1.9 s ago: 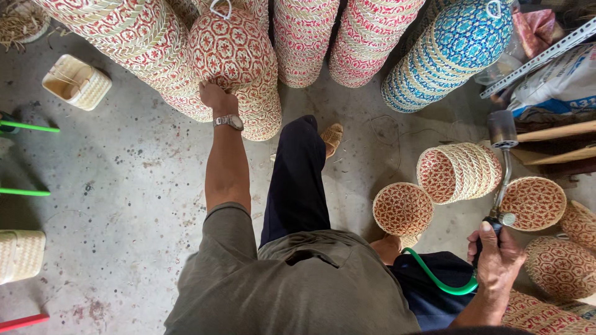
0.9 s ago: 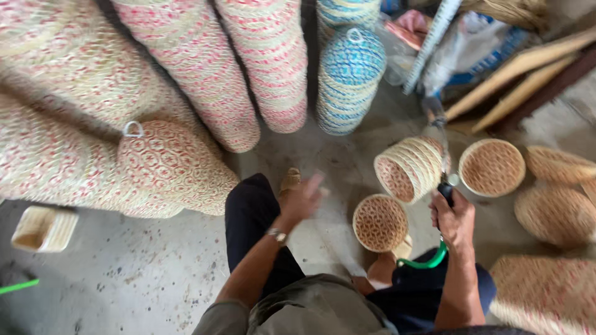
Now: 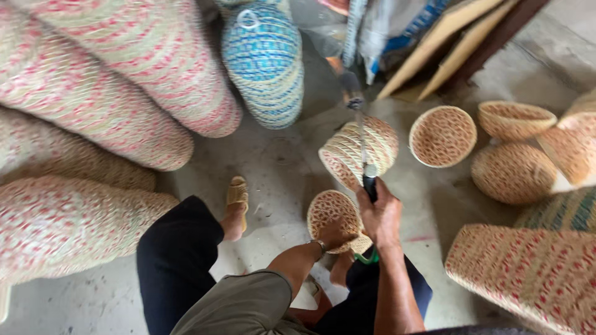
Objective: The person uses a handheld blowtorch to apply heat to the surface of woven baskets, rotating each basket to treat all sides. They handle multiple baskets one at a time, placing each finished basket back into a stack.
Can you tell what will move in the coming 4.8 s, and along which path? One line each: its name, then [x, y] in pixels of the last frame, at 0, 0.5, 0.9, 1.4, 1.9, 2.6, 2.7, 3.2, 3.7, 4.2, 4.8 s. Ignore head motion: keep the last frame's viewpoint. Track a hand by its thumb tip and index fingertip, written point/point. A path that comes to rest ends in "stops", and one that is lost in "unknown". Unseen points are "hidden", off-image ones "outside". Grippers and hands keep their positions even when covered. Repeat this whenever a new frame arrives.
gas blowtorch with green hose: [360, 135] [366, 132] [362, 131] [346, 139] [267, 217] [265, 225] [268, 218] [272, 219] [264, 227] [248, 243] [224, 259]
red-patterned woven dome basket: [333, 219] [327, 214] [337, 211] [290, 210] [181, 159] [148, 145] [148, 147] [162, 160] [167, 168] [170, 159] [193, 157]
left hand: [358, 237]/[340, 213] [353, 197]/[351, 199] [346, 199]/[346, 205] [268, 211]/[270, 213] [117, 193]/[131, 186] [60, 202]/[82, 177] [56, 202]/[80, 176] [59, 191]/[75, 195] [77, 199]/[93, 205] [93, 192]/[111, 200] [138, 195]/[150, 184]
right hand: [358, 187]/[367, 188] [360, 179]/[369, 174] [358, 179]/[368, 176] [349, 181]/[354, 189] [303, 254]/[313, 267] [295, 268]/[304, 281] [300, 263]/[307, 277] [304, 266]/[311, 281] [298, 274]/[309, 287] [287, 286]/[304, 296] [263, 302]/[279, 293]

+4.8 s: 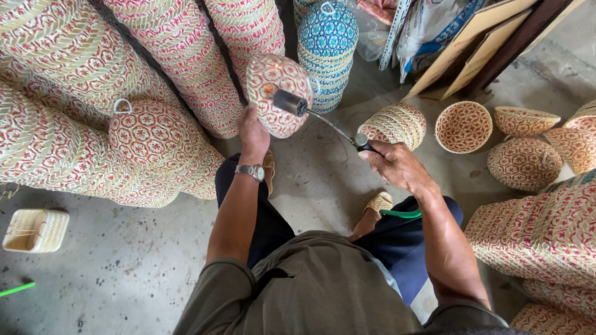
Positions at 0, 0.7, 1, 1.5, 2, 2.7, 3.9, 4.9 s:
gas blowtorch with green hose: [333, 126] [347, 131] [344, 131] [397, 104] [429, 107] [425, 91] [432, 86] [406, 74]
red-patterned woven dome basket: [277, 95] [260, 79] [263, 77] [287, 66] [322, 69] [354, 79] [324, 44] [355, 78]
left hand: [250, 103]/[258, 98] [226, 106]/[235, 95] [225, 100]/[235, 90] [237, 72]/[250, 62] [289, 56]/[296, 54] [323, 68]/[329, 69] [319, 99]/[325, 91] [334, 128]/[344, 122]
right hand: [362, 153]/[367, 157] [370, 158]/[376, 165] [374, 154]/[375, 161] [422, 131]/[421, 151] [448, 134]/[449, 153] [449, 127]/[447, 143] [448, 123]/[450, 140] [420, 112]/[421, 121]

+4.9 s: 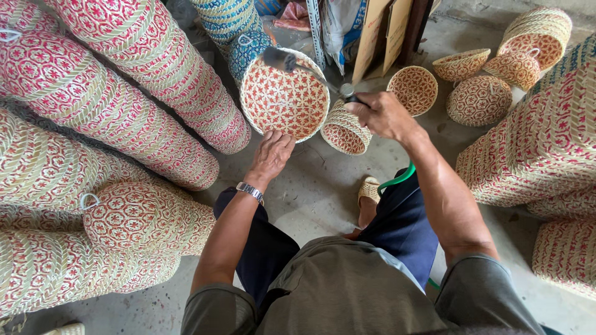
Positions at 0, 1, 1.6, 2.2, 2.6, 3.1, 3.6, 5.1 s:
gas blowtorch with green hose: [321, 79] [313, 91] [363, 77] [338, 85] [329, 88] [299, 125] [311, 117] [306, 131]
red-patterned woven dome basket: [285, 96] [283, 95] [297, 100] [320, 154] [299, 134] [276, 118] [267, 123] [248, 97]
left hand: [286, 146]/[292, 138] [287, 146]/[291, 140] [306, 152]/[312, 140] [286, 140]/[273, 127] [273, 156]/[273, 151] [268, 153]/[261, 146] [263, 153]/[252, 147] [255, 137]/[245, 134]
right hand: [347, 107]/[354, 113] [338, 124]/[347, 127] [352, 123]/[363, 128] [349, 129]/[364, 124] [346, 126]/[355, 131] [322, 154]/[333, 151] [332, 142]/[338, 141] [332, 151]/[341, 154]

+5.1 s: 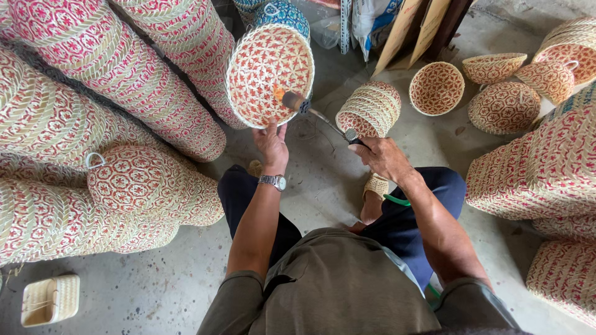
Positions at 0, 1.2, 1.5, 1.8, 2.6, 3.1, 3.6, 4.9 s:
gas blowtorch with green hose: [328, 121] [360, 124] [367, 114] [345, 90] [373, 106] [374, 89] [364, 94] [383, 105]
red-patterned woven dome basket: [270, 76] [272, 74] [267, 72] [294, 85] [258, 96] [64, 141] [88, 178] [110, 180]
left hand: [272, 119]/[262, 114] [273, 117]/[265, 110] [265, 117]/[257, 107] [280, 122]/[276, 115] [259, 137]/[263, 127] [70, 169]/[0, 178] [106, 207]/[84, 186] [238, 291]/[306, 236]
right hand: [352, 145]/[360, 149] [378, 155]/[383, 168] [384, 144]/[386, 164] [368, 122]/[372, 140] [381, 130]/[382, 148] [381, 127]/[381, 148] [374, 131]/[375, 151] [374, 147]/[376, 157]

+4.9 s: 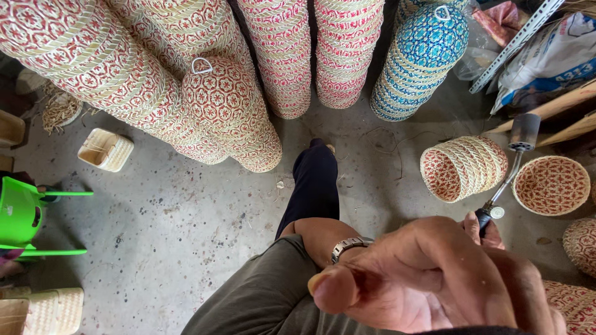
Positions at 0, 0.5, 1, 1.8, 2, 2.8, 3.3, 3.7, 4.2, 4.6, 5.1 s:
gas blowtorch with green hose: [510, 177] [513, 179] [515, 177] [549, 174] [579, 167] [579, 164] [578, 162] [564, 157] [558, 157] [555, 157] [550, 153]
short stack of nested woven baskets: [464, 167] [464, 167] [464, 167] [464, 167] [464, 167] [482, 150] [490, 153] [464, 169] [485, 174] [495, 175] [517, 164]
red-patterned woven dome basket: hidden hidden hidden hidden hidden hidden hidden hidden hidden [390, 184] [368, 182]
left hand: [337, 285]/[487, 304] [345, 287]/[509, 303] [359, 292]/[510, 307] [435, 180]/[445, 176] [420, 191]/[421, 188] [453, 149]/[447, 157] [441, 162]/[441, 162] [398, 184]/[400, 183] [405, 184]/[403, 183] [409, 187]/[401, 182] [397, 173]/[385, 177]
right hand: [470, 210]/[463, 220] [470, 212]/[462, 223] [475, 213]/[469, 222] [504, 205]/[500, 212] [531, 194]/[526, 201] [542, 187]/[537, 192] [541, 185]/[535, 192] [531, 182]/[527, 191] [522, 188]/[521, 197] [518, 188]/[516, 198] [513, 185]/[512, 194]

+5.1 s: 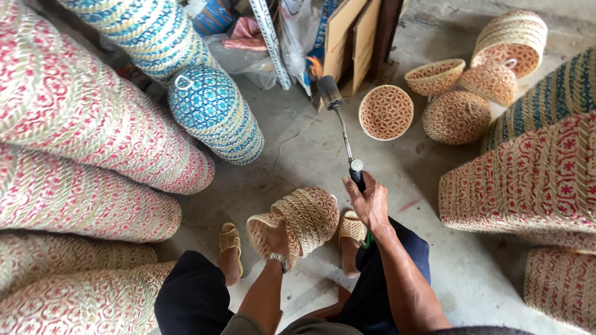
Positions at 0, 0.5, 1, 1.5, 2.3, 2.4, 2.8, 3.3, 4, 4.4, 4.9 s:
gas blowtorch with green hose: [346, 135] [321, 159] [277, 220] [270, 237] [278, 220] [275, 225] [285, 205] [306, 203] [294, 214] [283, 208] [268, 212]
short stack of nested woven baskets: [300, 221] outside stops
red-patterned woven dome basket: [272, 240] [243, 243] [156, 220] [133, 225] [146, 228] [151, 227] [187, 217] [195, 192] [200, 189] [204, 193] [213, 197]
left hand: [285, 213]/[283, 220] [226, 243]/[226, 249] [90, 248]/[114, 245] [64, 272]/[85, 236] [64, 242]/[85, 248] [72, 234]/[91, 242] [139, 212]/[149, 230] [136, 207]/[151, 197] [150, 211]/[152, 195] [177, 212]/[188, 205] [198, 215]/[201, 202]
right hand: [346, 180]/[354, 182] [333, 193]/[341, 200] [314, 252]/[330, 261] [307, 269]/[324, 276] [313, 245]/[330, 259] [313, 247]/[331, 261] [322, 232]/[337, 243] [342, 230]/[357, 240] [330, 238]/[347, 249] [317, 236]/[338, 247] [303, 244]/[319, 246]

